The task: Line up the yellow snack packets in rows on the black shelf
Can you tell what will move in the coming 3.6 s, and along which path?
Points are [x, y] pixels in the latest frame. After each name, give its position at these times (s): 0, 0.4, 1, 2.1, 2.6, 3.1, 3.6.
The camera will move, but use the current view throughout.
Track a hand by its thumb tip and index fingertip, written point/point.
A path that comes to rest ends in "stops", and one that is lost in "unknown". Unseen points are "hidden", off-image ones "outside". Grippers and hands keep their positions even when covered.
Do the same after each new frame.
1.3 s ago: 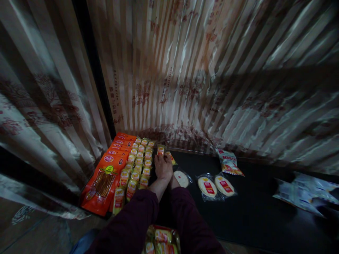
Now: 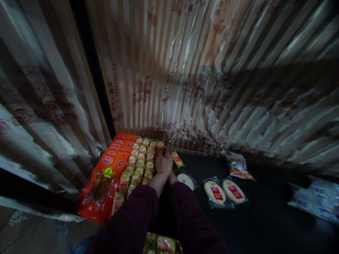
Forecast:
yellow snack packet with red label: [177, 159] [177, 159] [173, 155] [174, 171] [172, 178] [170, 184] [171, 182]

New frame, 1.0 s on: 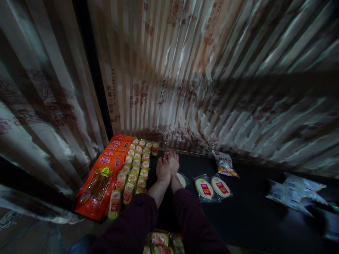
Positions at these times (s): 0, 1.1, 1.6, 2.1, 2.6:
yellow snack packet with red label: [167, 155] [167, 169] [165, 176] [164, 181] [165, 179]
left hand: [165, 158]/[166, 156] [164, 172]/[166, 169] [165, 181]/[166, 178] [164, 182]/[164, 182] unknown

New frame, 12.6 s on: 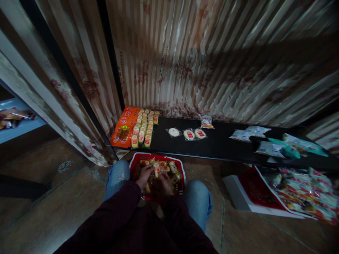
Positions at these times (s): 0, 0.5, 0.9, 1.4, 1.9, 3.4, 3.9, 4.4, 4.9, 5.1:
yellow snack packet with red label: [157, 170] [156, 168] [156, 165] [157, 162] [157, 163] [155, 163] stops

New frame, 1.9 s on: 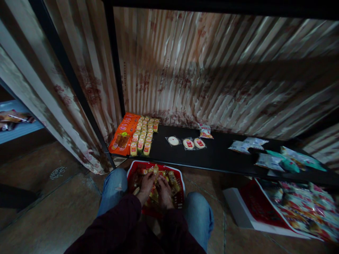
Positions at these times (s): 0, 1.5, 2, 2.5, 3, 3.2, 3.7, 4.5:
left hand: [156, 174]/[155, 173] [156, 175]/[155, 176] [154, 177]/[153, 177] [157, 177]/[155, 177] [156, 178]/[153, 177] [156, 177]/[153, 177] [155, 178]/[153, 178] [156, 182]/[158, 179]

